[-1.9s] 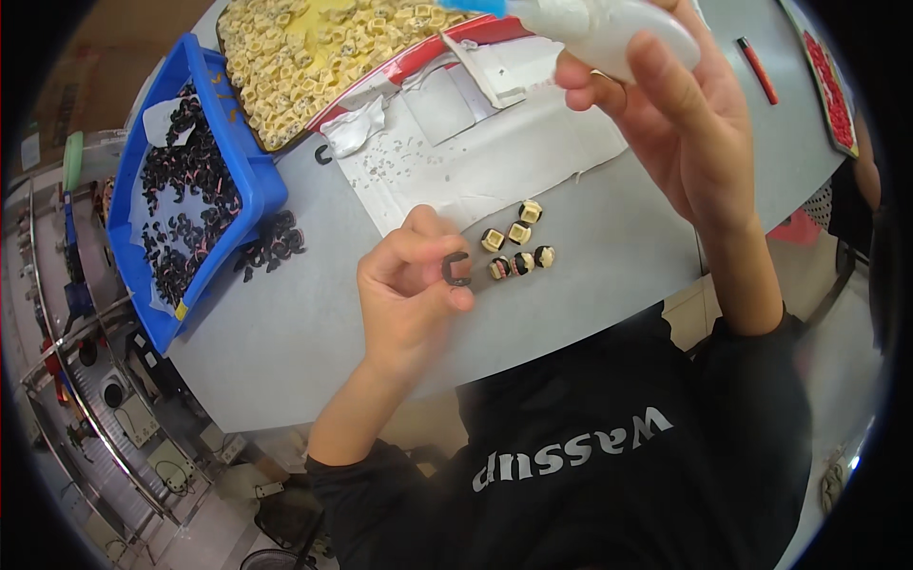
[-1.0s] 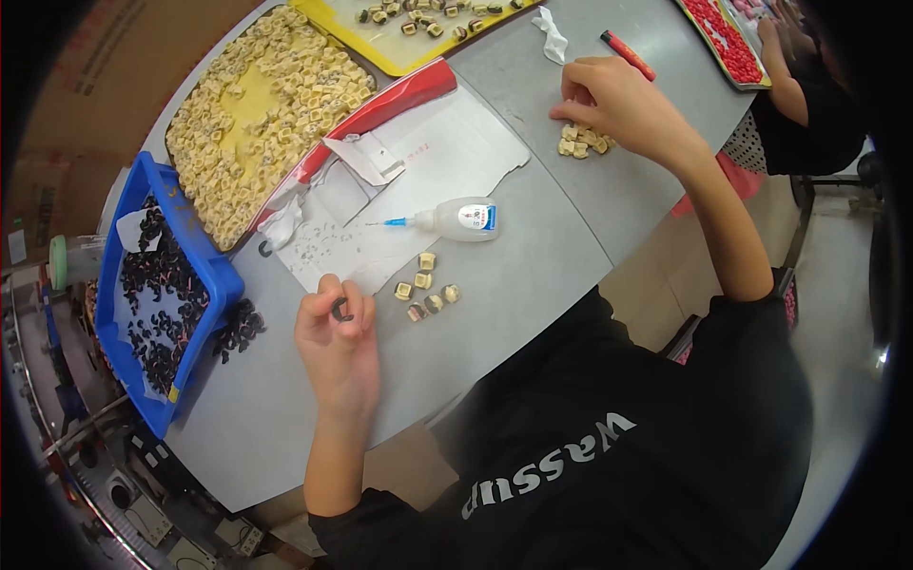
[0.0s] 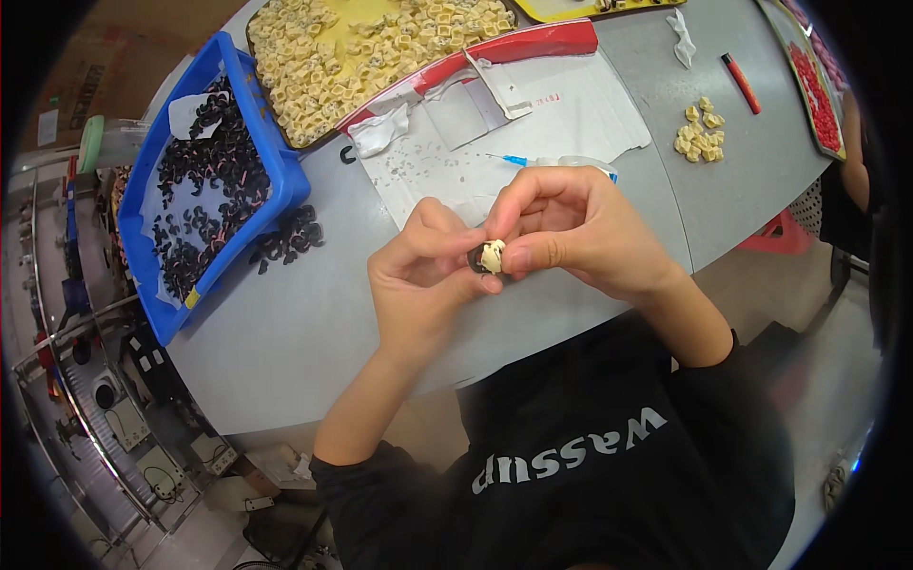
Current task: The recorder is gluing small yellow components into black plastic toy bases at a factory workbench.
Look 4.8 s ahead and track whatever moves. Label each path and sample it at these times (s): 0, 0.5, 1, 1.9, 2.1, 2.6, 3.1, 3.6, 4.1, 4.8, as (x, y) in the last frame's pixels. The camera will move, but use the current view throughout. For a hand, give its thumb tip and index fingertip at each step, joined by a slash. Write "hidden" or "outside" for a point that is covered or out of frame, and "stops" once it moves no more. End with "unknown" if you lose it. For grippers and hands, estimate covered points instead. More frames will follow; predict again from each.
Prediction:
black C-shaped toy base: (478, 258) (493, 276) (510, 303) (528, 355) (529, 355) (510, 307) (507, 283) (504, 273) (502, 270) (499, 278)
small yellow toy head piece: (492, 256) (505, 274) (521, 305) (535, 355) (537, 356) (519, 307) (519, 282) (519, 272) (516, 268) (513, 277)
left hand: (503, 287)/(477, 241) (513, 292)/(493, 259) (532, 318)/(508, 282) (539, 365)/(524, 347) (539, 368)/(527, 346) (550, 326)/(509, 280) (528, 306)/(503, 262) (509, 292)/(507, 243) (502, 302)/(513, 248) (507, 292)/(510, 257)
right hand: (510, 259)/(504, 233) (519, 287)/(531, 211) (537, 322)/(537, 217) (556, 371)/(546, 258) (559, 372)/(547, 258) (540, 316)/(527, 255) (540, 291)/(533, 237) (537, 277)/(530, 238) (540, 267)/(529, 231) (529, 287)/(537, 227)

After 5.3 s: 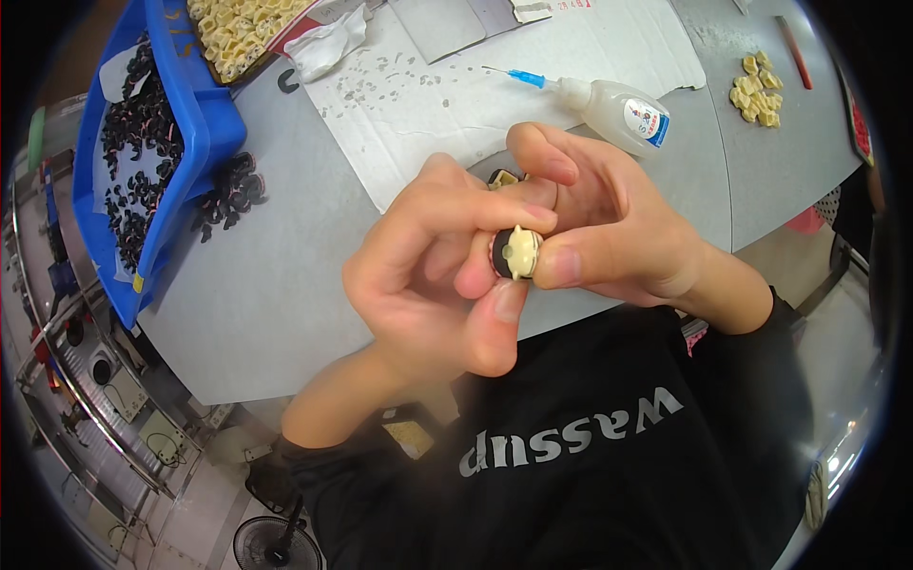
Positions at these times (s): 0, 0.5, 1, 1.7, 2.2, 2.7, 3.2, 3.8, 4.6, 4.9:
glue bottle with blue nozzle: (623, 115) (623, 115) (623, 115) (623, 115) (623, 115) (623, 115) (623, 115) (623, 115) (613, 109) (632, 97)
black C-shaped toy base: (501, 252) (503, 256) (502, 259) (545, 401) (538, 398) (514, 292) (511, 296) (517, 310) (416, 114) (416, 114)
small yellow toy head piece: (522, 252) (523, 255) (521, 259) (559, 405) (549, 403) (533, 290) (531, 295) (535, 307) (417, 112) (417, 112)
left hand: (515, 274)/(525, 210) (517, 289)/(520, 226) (519, 293)/(522, 230) (573, 419)/(551, 378) (563, 431)/(535, 376) (526, 311)/(511, 237) (515, 315)/(511, 242) (514, 328)/(513, 272) (322, 186)/(300, 169) (277, 177)/(263, 148)
right hand: (554, 277)/(561, 175) (543, 287)/(554, 180) (552, 285)/(558, 180) (578, 414)/(602, 269) (567, 420)/(592, 286) (562, 329)/(572, 191) (552, 333)/(554, 193) (559, 344)/(561, 193) (615, 147)/(621, 88) (630, 130)/(640, 66)

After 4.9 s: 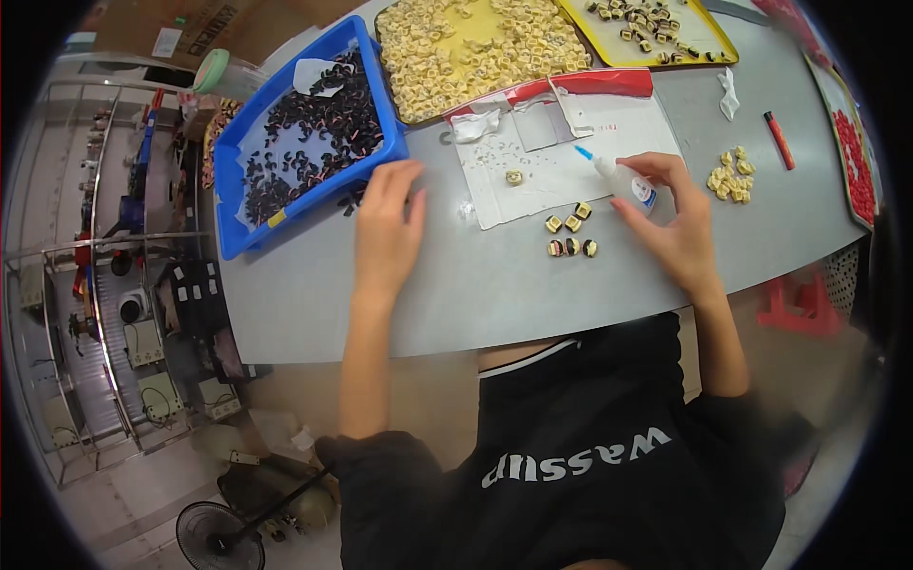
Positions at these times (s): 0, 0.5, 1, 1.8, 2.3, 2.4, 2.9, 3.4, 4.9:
glue bottle with blue nozzle: (632, 185) (647, 148) (620, 79) (604, 139) (613, 129) (623, 121) (638, 105) stops
black C-shaped toy base: hidden hidden hidden (547, 225) (494, 178) (437, 155) hidden hidden hidden
left hand: (421, 193)/(420, 172) (448, 152)/(444, 136) (500, 172)/(495, 163) (560, 252)/(512, 192) (513, 194)/(479, 161) (447, 170)/(430, 149) (378, 168)/(372, 151) (343, 226)/(328, 219) (547, 200)/(555, 193)
right hand: (628, 204)/(633, 165) (676, 132)/(633, 126) (647, 46)/(596, 57) (613, 102)/(582, 114) (627, 90)/(593, 104) (642, 83)/(604, 93) (664, 71)/(621, 80) (661, 73)/(622, 101) (652, 74)/(617, 84)

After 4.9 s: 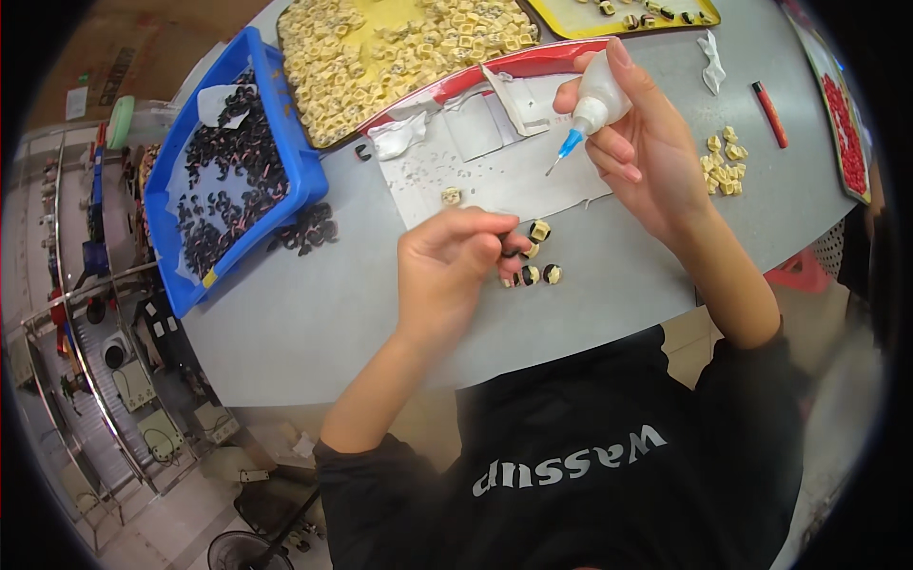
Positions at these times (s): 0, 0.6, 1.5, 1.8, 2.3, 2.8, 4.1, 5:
glue bottle with blue nozzle: (601, 94) (597, 94) (582, 113) (575, 130) (567, 140) (567, 140) (570, 131) (577, 119)
black C-shaped toy base: (508, 245) (401, 186) (495, 247) (496, 254) (497, 254) (498, 253) (497, 251) (483, 241)
left hand: (490, 244)/(503, 217) (417, 187)/(411, 172) (502, 268)/(493, 225) (514, 278)/(486, 236) (519, 281)/(484, 243) (519, 279)/(485, 243) (526, 282)/(485, 241) (513, 269)/(469, 233)
right hand: (628, 49)/(578, 63) (616, 54)/(572, 71) (599, 51)/(555, 84) (580, 73)/(549, 98) (568, 94)/(556, 108) (567, 94)/(557, 111) (578, 83)/(555, 106) (589, 70)/(564, 92)

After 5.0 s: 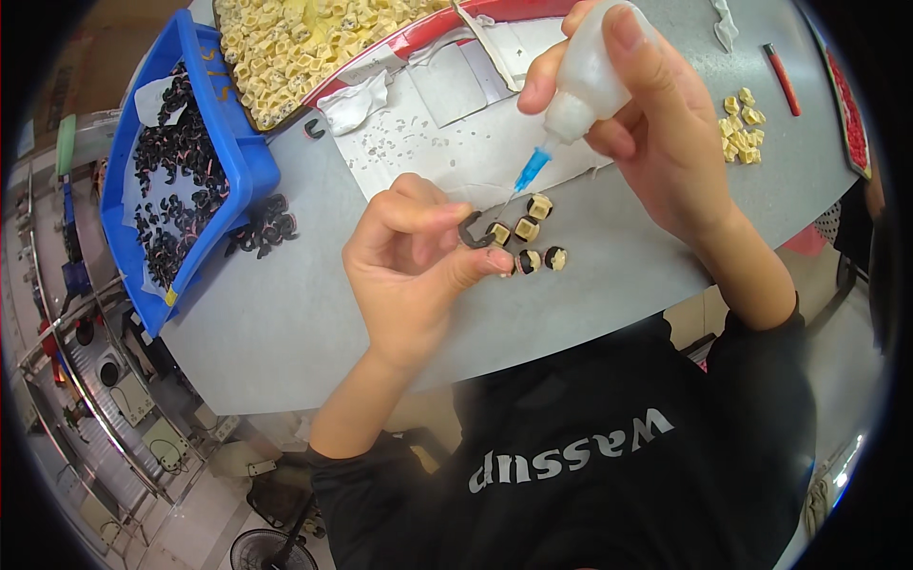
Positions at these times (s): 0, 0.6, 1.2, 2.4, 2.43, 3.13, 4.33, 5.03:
glue bottle with blue nozzle: (593, 71) (614, 158) (603, 173) stops
black C-shaped toy base: (474, 231) (397, 180) (386, 181) (448, 242) (446, 241) (446, 237) (478, 274) (512, 353)
small yellow toy head piece: hidden hidden hidden (490, 190) (488, 182) (472, 214) (491, 273) (523, 356)
left hand: (513, 263)/(456, 223) (413, 207)/(377, 182) (395, 200)/(373, 177) (489, 265)/(428, 233) (488, 264)/(426, 233) (483, 267)/(422, 230) (502, 272)/(458, 270) (543, 337)/(510, 340)
right hand: (612, 9)/(572, 37) (615, 175)/(628, 150) (762, 101)/(765, 94) (510, 211)/(484, 185) (505, 211)/(477, 186) (499, 240)/(481, 188) (516, 290)/(514, 181) (549, 382)/(532, 230)

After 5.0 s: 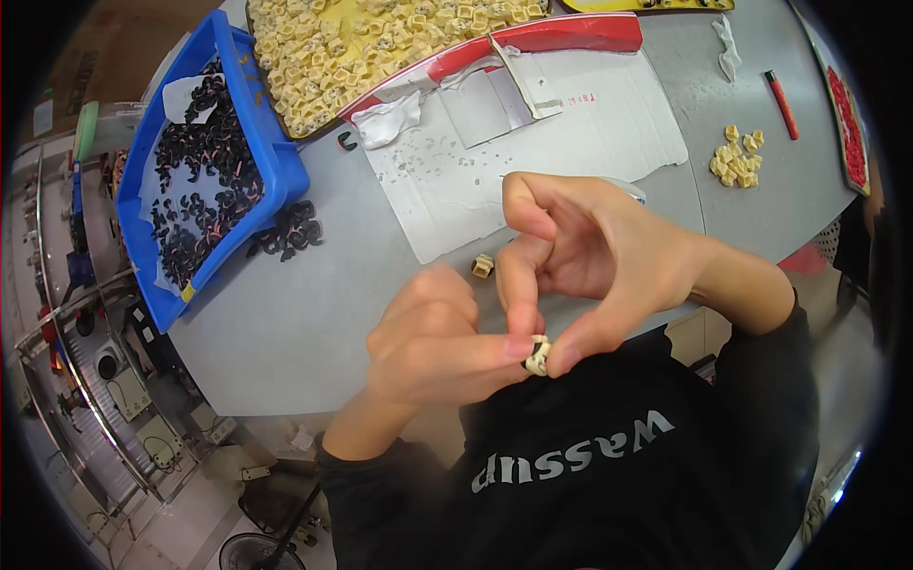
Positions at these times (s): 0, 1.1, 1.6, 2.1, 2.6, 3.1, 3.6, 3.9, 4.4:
black C-shaped toy base: (529, 353) (539, 393) (526, 374) (494, 284) (488, 294) (506, 325) (517, 359) (514, 359) (484, 275)
small yellow toy head piece: (539, 356) (547, 393) (537, 374) (504, 283) (500, 293) (516, 327) (526, 360) (523, 360) (495, 273)
left hand: (555, 342)/(529, 342) (540, 388)/(536, 385) (565, 385)/(539, 361) (528, 304)/(491, 254) (508, 304)/(478, 260) (519, 324)/(490, 303) (534, 346)/(505, 343) (541, 363)/(509, 346) (498, 293)/(488, 238)
right hand: (563, 380)/(551, 244) (576, 407)/(553, 278) (563, 389)/(539, 285) (528, 298)/(532, 231) (528, 308)/(514, 238) (544, 348)/(529, 262) (553, 377)/(541, 277) (550, 379)/(540, 279) (516, 283)/(532, 221)

